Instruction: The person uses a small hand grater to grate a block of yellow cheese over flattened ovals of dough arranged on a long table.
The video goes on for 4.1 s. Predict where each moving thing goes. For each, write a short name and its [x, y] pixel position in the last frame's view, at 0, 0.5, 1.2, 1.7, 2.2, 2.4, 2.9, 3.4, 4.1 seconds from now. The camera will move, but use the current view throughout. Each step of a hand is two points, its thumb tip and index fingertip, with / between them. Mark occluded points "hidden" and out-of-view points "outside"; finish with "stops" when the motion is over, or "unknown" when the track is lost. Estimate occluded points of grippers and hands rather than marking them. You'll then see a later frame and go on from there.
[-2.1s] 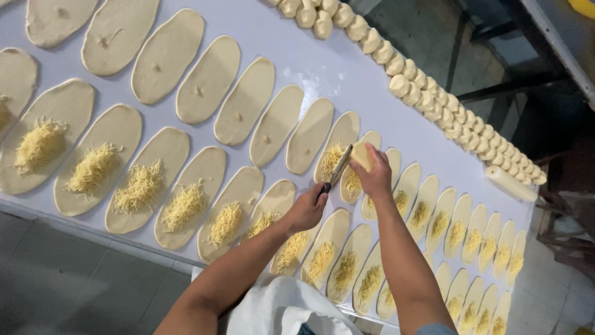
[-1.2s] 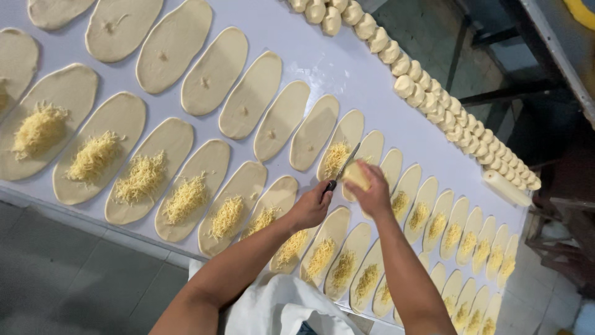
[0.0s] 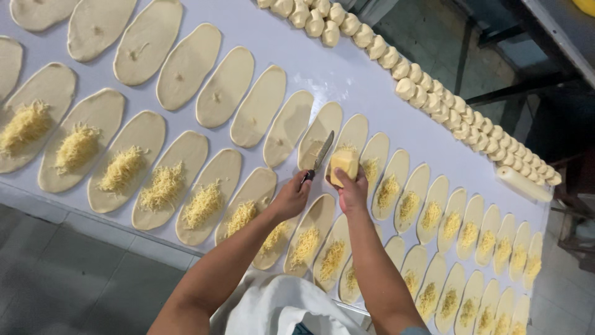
small metal hand grater with black handle: [319, 157] [330, 163] [322, 160] [323, 160] [323, 162] [325, 163] [326, 167] [329, 163] [312, 154]
block of yellow cheese: [344, 166] [343, 171] [341, 156] [334, 171] [346, 150] [341, 165] [346, 163] [355, 164] [320, 167]
left hand: [310, 181]/[311, 173] [318, 187]/[317, 178] [313, 183]/[312, 175] [313, 185]/[312, 175] [313, 190]/[315, 182] [313, 189]/[312, 178] [314, 193]/[315, 184] [315, 189]/[314, 178] [298, 180]/[303, 171]
right hand: [339, 170]/[345, 158] [335, 174]/[354, 158] [330, 161]/[350, 145] [329, 170]/[346, 152] [338, 158]/[353, 142] [333, 172]/[348, 152] [339, 163]/[351, 146] [342, 165]/[360, 152] [314, 170]/[326, 153]

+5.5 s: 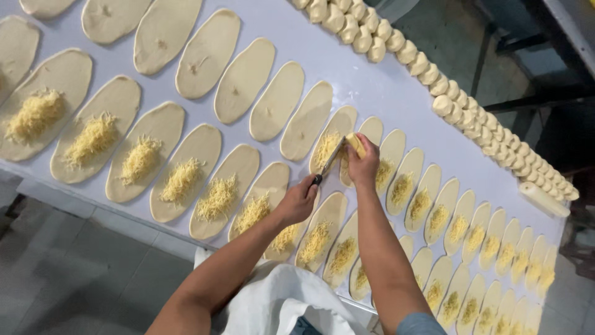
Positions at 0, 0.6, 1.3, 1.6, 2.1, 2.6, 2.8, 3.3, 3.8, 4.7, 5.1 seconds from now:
small metal hand grater with black handle: [329, 161] [330, 158] [330, 160] [331, 157] [309, 153] [315, 161] [317, 160] [319, 163] [317, 163] stops
block of yellow cheese: [356, 145] [341, 166] [366, 155] [360, 166] [323, 151] [337, 150] [323, 174] [335, 160] [338, 152] [344, 159] [363, 131]
left hand: [316, 186]/[317, 176] [318, 184]/[318, 177] [319, 186]/[320, 178] [318, 182]/[318, 172] [297, 178]/[300, 174] [304, 188]/[306, 182] [304, 186]/[305, 178] [307, 192]/[308, 185] [306, 189]/[307, 181] [303, 188]/[304, 180] [301, 189]/[302, 181]
right hand: [347, 147]/[357, 137] [336, 168]/[341, 155] [362, 154]/[372, 142] [372, 161]/[364, 154] [313, 157]/[332, 137] [329, 157]/[342, 138] [320, 180]/[328, 159] [327, 163]/[334, 146] [328, 156]/[337, 142] [342, 159]/[347, 149] [356, 132]/[370, 126]

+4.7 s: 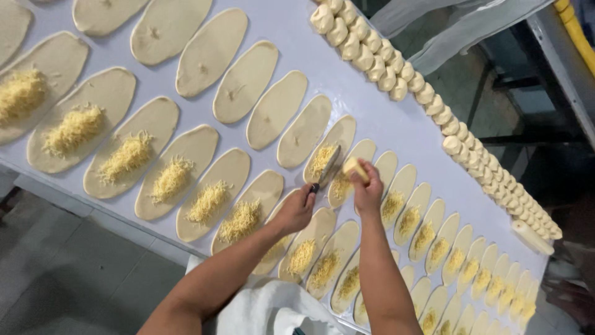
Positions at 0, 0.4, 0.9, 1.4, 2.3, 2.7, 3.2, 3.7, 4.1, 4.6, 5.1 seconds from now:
small metal hand grater with black handle: [326, 168] [326, 170] [325, 167] [336, 163] [336, 164] [339, 164] [320, 137] stops
block of yellow cheese: [356, 170] [376, 146] [384, 142] stops
small broken piece of cheese: hidden hidden [360, 163] [338, 169] [348, 158] [356, 154] [320, 151] [329, 127] [327, 131] [317, 145] [319, 143]
left hand: [315, 194]/[316, 187] [312, 195]/[313, 187] [312, 193]/[314, 186] [322, 188]/[327, 183] [323, 192]/[323, 181] [323, 193]/[324, 184] [305, 162]/[311, 158] [303, 163]/[310, 158] [301, 164]/[308, 159] [301, 165]/[308, 158] [303, 168]/[310, 164]
right hand: [354, 171]/[360, 161] [370, 146]/[383, 141] [365, 158]/[366, 154] [333, 169]/[342, 158] [348, 156]/[352, 153] [357, 153]/[360, 152] [320, 152]/[322, 145] [328, 128]/[332, 125] [325, 128]/[332, 127] [317, 141]/[320, 143] [319, 141]/[322, 142]

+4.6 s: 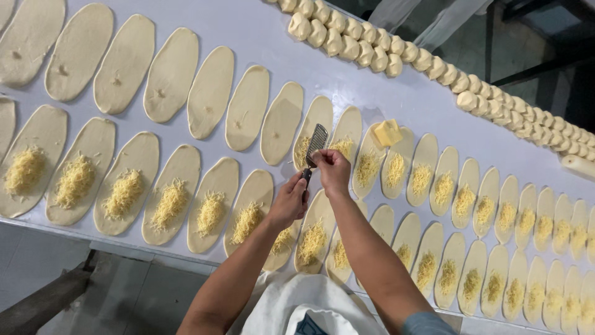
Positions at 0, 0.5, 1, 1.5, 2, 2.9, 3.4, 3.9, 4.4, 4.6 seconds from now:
small metal hand grater with black handle: [315, 150] [317, 152] [321, 155] [320, 160] [309, 155] [329, 162] [333, 165] [335, 165] [321, 163] [305, 152]
block of yellow cheese: [387, 133] [387, 133] [387, 133] [387, 133] [382, 132] [342, 163] [344, 176] [357, 155] [353, 172] [327, 168]
left hand: [303, 181]/[309, 172] [305, 183]/[312, 178] [308, 188]/[314, 180] [306, 190]/[312, 179] [298, 186]/[301, 175] [320, 189]/[318, 180] [324, 191]/[323, 182] [324, 197]/[323, 186] [311, 190]/[311, 178] [297, 180]/[298, 172]
right hand: [314, 153]/[319, 154] [317, 152]/[320, 153] [317, 161]/[324, 162] [320, 145]/[336, 145] [373, 140]/[397, 119] [338, 168]/[342, 150] [342, 180]/[343, 162] [348, 164]/[352, 148] [355, 173]/[352, 162] [321, 175]/[336, 157]

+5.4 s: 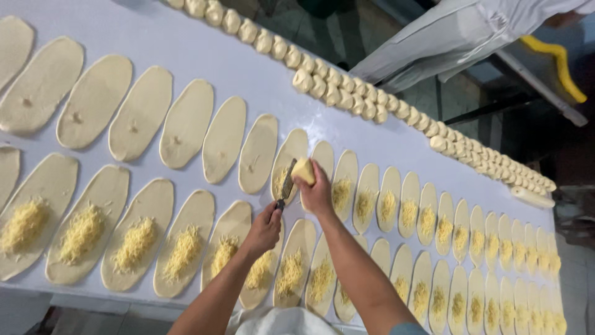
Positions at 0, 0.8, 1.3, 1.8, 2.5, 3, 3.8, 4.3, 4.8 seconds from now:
small metal hand grater with black handle: [287, 183] [290, 189] [293, 184] [292, 186] [294, 187] [269, 171] [266, 207] [283, 196] [288, 192]
block of yellow cheese: [303, 171] [308, 174] [305, 186] [305, 191] [322, 172] [321, 207] [285, 222] [302, 185] [296, 205]
left hand: [280, 210]/[284, 203] [282, 214]/[287, 208] [285, 214]/[284, 206] [286, 214]/[286, 206] [286, 215]/[284, 205] [260, 204]/[259, 190] [257, 239]/[261, 229] [273, 229]/[274, 218] [279, 222]/[278, 210]
right hand: [294, 177]/[309, 159] [301, 179]/[311, 162] [299, 196]/[306, 177] [300, 194]/[307, 178] [318, 175]/[328, 162] [326, 206]/[326, 195] [275, 229]/[291, 213] [292, 190]/[303, 174] [292, 206]/[301, 189]

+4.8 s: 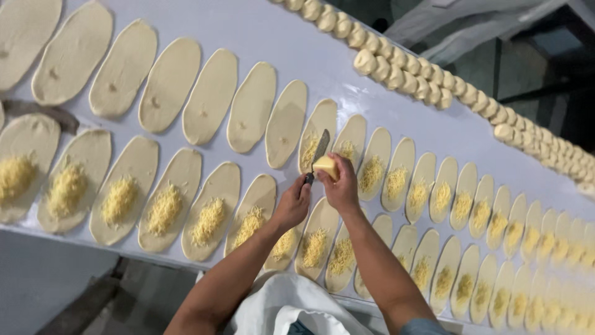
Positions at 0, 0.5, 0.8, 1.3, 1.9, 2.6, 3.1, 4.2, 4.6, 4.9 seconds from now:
small metal hand grater with black handle: [318, 155] [327, 159] [324, 160] [327, 161] [324, 158] [301, 145] [314, 153] [321, 159] [328, 164] [327, 162]
block of yellow cheese: [325, 167] [343, 156] [335, 171] [347, 149] [359, 147] [314, 135] [333, 137] [334, 154] [346, 158] [365, 151]
left hand: [308, 183]/[307, 172] [317, 189]/[318, 185] [316, 186]/[315, 174] [319, 190]/[319, 184] [315, 186]/[314, 175] [290, 175]/[291, 166] [303, 185]/[302, 176] [311, 188]/[310, 178] [318, 195]/[316, 183] [317, 192]/[316, 180]
right hand: [321, 169]/[331, 152] [335, 155]/[346, 139] [332, 167]/[342, 149] [338, 150]/[349, 135] [353, 146]/[370, 132] [306, 139]/[319, 119] [325, 144]/[336, 126] [328, 159]/[337, 141] [339, 161]/[345, 143] [357, 150]/[371, 135]

